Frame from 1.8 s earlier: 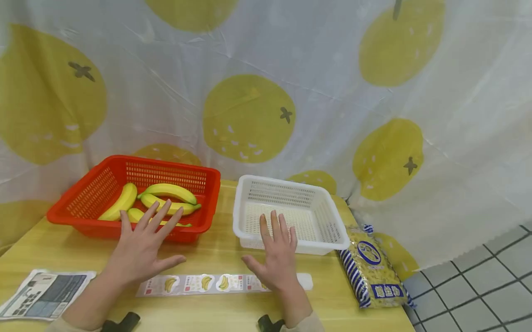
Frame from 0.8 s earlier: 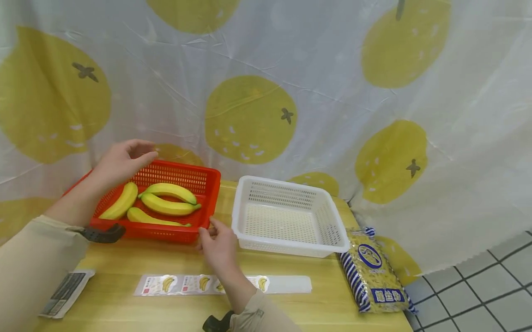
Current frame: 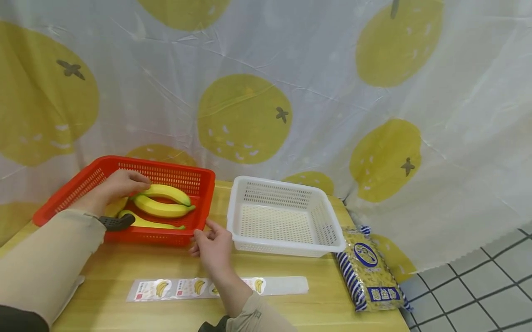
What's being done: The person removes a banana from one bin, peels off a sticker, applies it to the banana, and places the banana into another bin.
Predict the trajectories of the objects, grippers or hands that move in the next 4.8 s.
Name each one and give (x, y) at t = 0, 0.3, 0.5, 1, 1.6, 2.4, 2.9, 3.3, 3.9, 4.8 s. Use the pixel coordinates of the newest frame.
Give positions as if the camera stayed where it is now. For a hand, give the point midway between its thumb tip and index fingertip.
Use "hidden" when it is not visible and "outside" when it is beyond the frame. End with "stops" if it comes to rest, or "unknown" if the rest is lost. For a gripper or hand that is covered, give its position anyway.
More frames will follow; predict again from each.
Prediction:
yellow banana: (163, 209) (163, 209) (163, 209) (162, 208) (162, 206) (163, 196) (157, 198) (154, 204) (154, 208) (140, 250)
left hand: (144, 186) (148, 198) (147, 201) (143, 209) (146, 208) (149, 195) (143, 199) (139, 205) (136, 209) (110, 252)
right hand: (193, 225) (193, 225) (193, 225) (192, 224) (192, 224) (192, 225) (192, 231) (193, 232) (193, 231) (198, 238)

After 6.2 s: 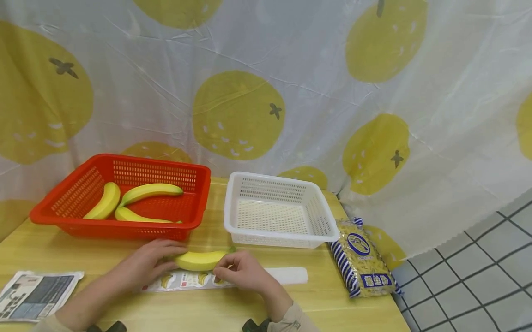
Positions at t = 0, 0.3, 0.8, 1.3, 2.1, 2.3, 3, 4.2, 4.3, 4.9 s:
white sticker backing strip: (220, 279) (219, 279) (222, 285) (228, 291) (232, 294) (232, 288) (235, 291) (229, 285) stops
banana label sticker: (159, 283) (159, 283) (161, 289) (165, 293) (168, 303) (171, 299) (179, 295) (192, 259) (195, 259) (202, 261)
left hand: (177, 259) (171, 259) (158, 288) (164, 292) (169, 293) (172, 291) (182, 285) (186, 278) stops
right hand: (208, 275) (210, 280) (213, 287) (205, 289) (190, 285) (188, 286) (191, 296) (194, 280) stops

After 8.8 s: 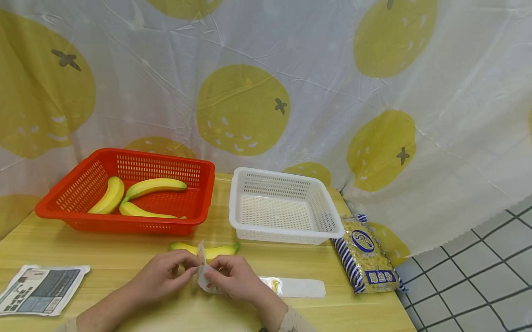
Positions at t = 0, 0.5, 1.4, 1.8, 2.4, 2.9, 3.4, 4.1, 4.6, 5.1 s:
banana label sticker: (201, 255) (199, 255) (198, 257) (198, 257) (198, 259) (199, 260) (199, 263) (199, 272) stops

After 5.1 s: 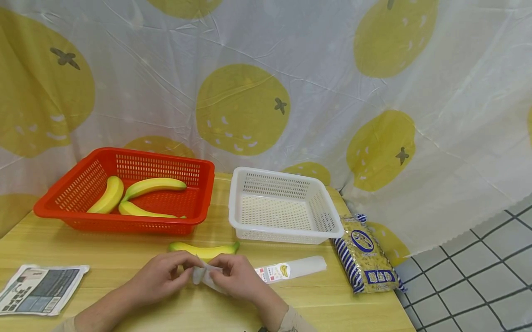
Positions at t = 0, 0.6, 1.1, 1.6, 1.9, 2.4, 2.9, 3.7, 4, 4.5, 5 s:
banana label sticker: (198, 274) (199, 275) (199, 273) (197, 270) (197, 270) (194, 269) (196, 261) (210, 258) (206, 260) stops
left hand: (190, 271) (190, 271) (190, 269) (186, 264) (184, 261) (182, 258) (182, 254) (192, 266) (192, 257) stops
right hand: (201, 273) (203, 274) (203, 274) (204, 274) (205, 275) (205, 276) (201, 283) (211, 258) (208, 259) stops

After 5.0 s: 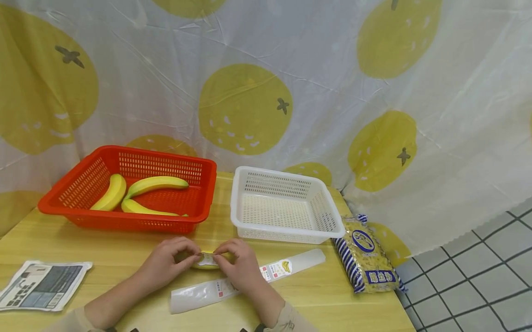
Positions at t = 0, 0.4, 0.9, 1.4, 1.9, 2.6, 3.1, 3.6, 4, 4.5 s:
yellow banana: (206, 259) (206, 260) (206, 259) (207, 260) (207, 260) (206, 261) (206, 262) (207, 261) (212, 260) (230, 259)
banana label sticker: (207, 260) (206, 259) (208, 256) (207, 258) (207, 258) (206, 259) (205, 259) (207, 257) (211, 258) (234, 257)
left hand: (194, 259) (195, 261) (196, 255) (197, 266) (195, 262) (199, 262) (200, 260) (194, 257) (193, 256) (196, 244)
right hand: (207, 257) (207, 259) (208, 255) (205, 262) (205, 262) (203, 261) (201, 260) (211, 259) (216, 259) (239, 258)

